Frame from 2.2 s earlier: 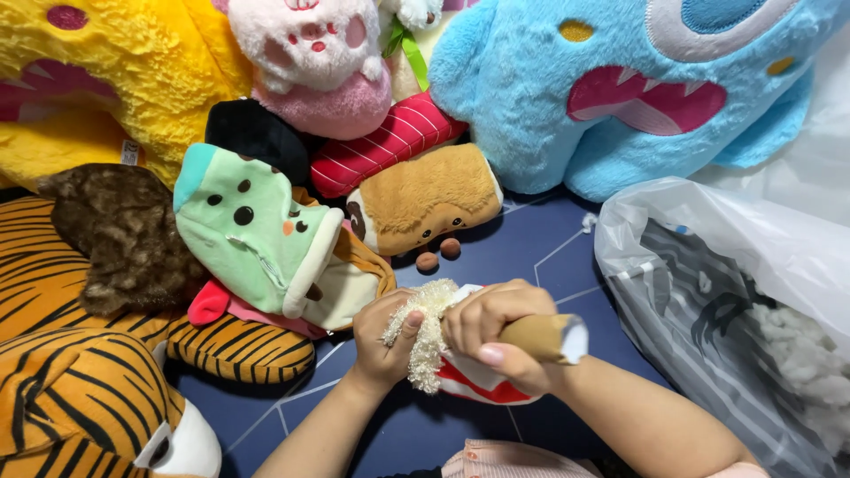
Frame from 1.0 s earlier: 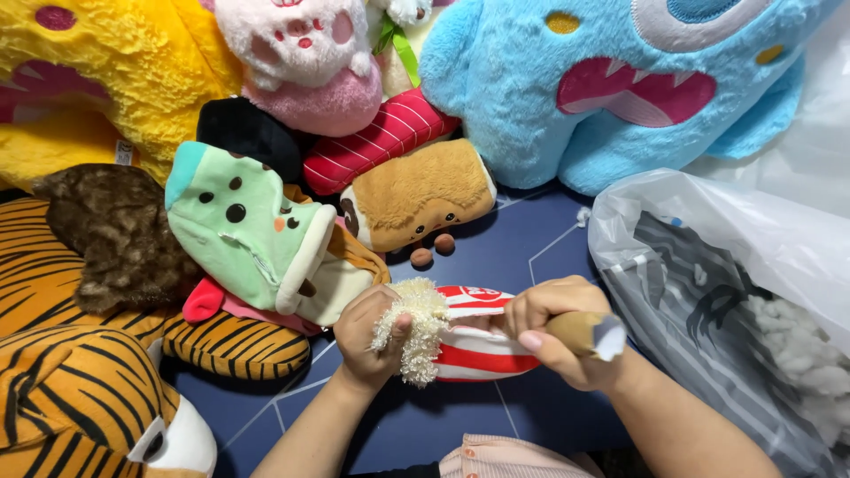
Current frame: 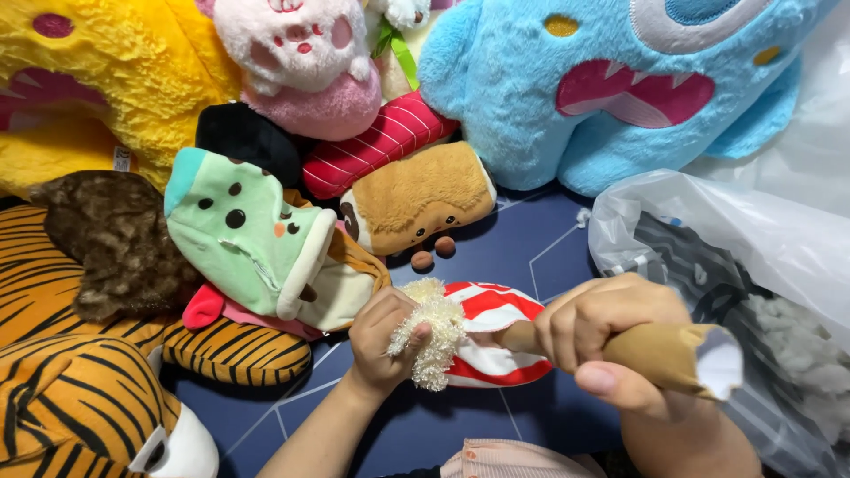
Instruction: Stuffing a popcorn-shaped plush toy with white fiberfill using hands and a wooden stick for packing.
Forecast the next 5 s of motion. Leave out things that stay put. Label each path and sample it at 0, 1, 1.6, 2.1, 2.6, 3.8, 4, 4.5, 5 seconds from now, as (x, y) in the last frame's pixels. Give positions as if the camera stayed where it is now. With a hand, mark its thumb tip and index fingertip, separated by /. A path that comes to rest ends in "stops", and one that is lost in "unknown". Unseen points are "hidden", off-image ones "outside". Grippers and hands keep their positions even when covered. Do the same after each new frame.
red and white striped popcorn plush: (471, 335) (456, 307) (462, 312) stops
wooden stick: (611, 349) (649, 322) (587, 296) stops
left hand: (437, 323)/(422, 324) (403, 287)/(399, 298) (410, 294)/(405, 302) stops
right hand: (569, 373)/(602, 372) (657, 374)/(681, 358) (575, 375)/(575, 338) (822, 391)/outside (789, 346)/(787, 335) (808, 364)/(835, 391) (788, 362)/(823, 359) (774, 333)/(798, 319) (753, 278)/(767, 258)

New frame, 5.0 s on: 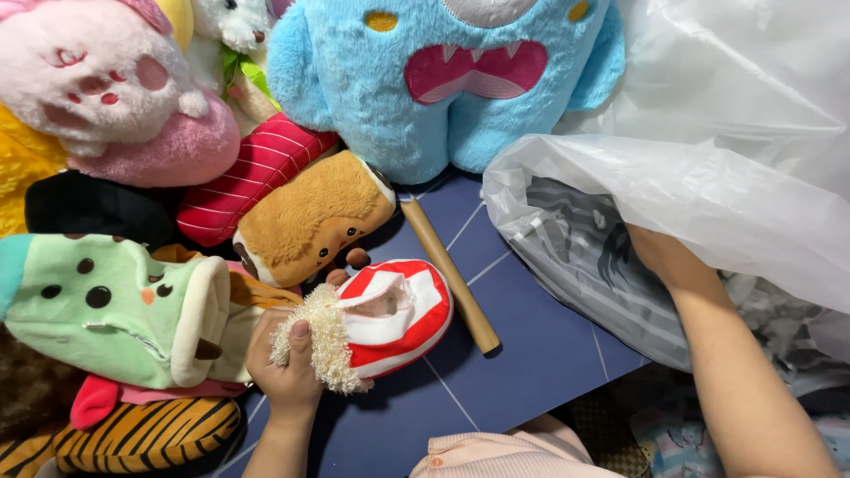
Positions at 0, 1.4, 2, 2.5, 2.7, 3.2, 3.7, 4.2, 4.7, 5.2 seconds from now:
large clump of white fiberfill: hidden (523, 236) (505, 214) (481, 239) (502, 270) (462, 255) (440, 256) (423, 225) (384, 260) (384, 260)
left hand: (305, 321)/(312, 328) (309, 325)/(312, 331) (309, 328)/(311, 335) (316, 330)/(318, 336) (315, 329)/(316, 335) (311, 328)/(313, 334) (303, 328)/(306, 338) (289, 321)/(305, 343) (291, 321)/(305, 341) (283, 323)/(303, 335)
right hand: (626, 208)/(634, 187) (474, 281)/(472, 251) (420, 256)/(420, 195) (567, 282)/(585, 235) (591, 288)/(593, 248) (488, 259)/(480, 232) (480, 265)/(475, 249) (429, 251)/(417, 238) (437, 213)/(419, 200) (433, 190)/(407, 179)

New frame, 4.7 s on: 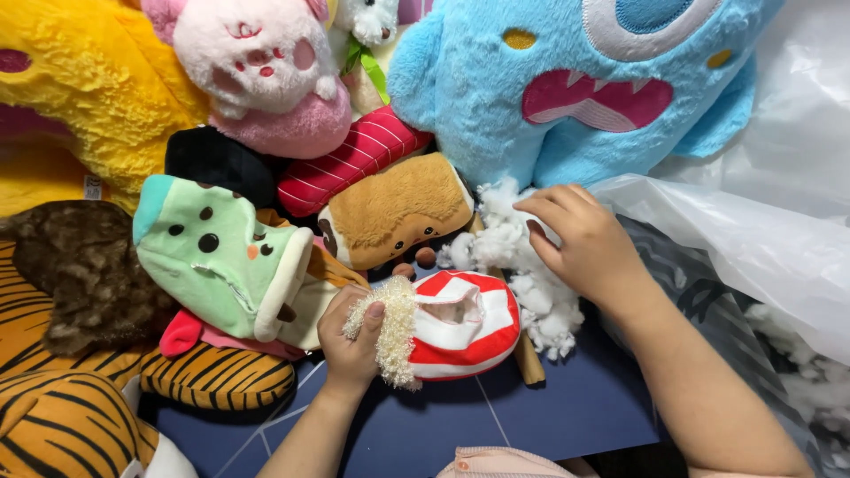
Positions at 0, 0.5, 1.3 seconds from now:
red and white striped popcorn plush: (438, 327) (434, 324) (417, 330)
small tuft of white fiberfill: hidden (491, 192) (434, 311)
left hand: (379, 298)/(382, 320) (372, 298)/(381, 314) (370, 306)/(372, 292)
right hand: (533, 228)/(520, 213) (529, 205)/(507, 190) (450, 308)/(459, 318)

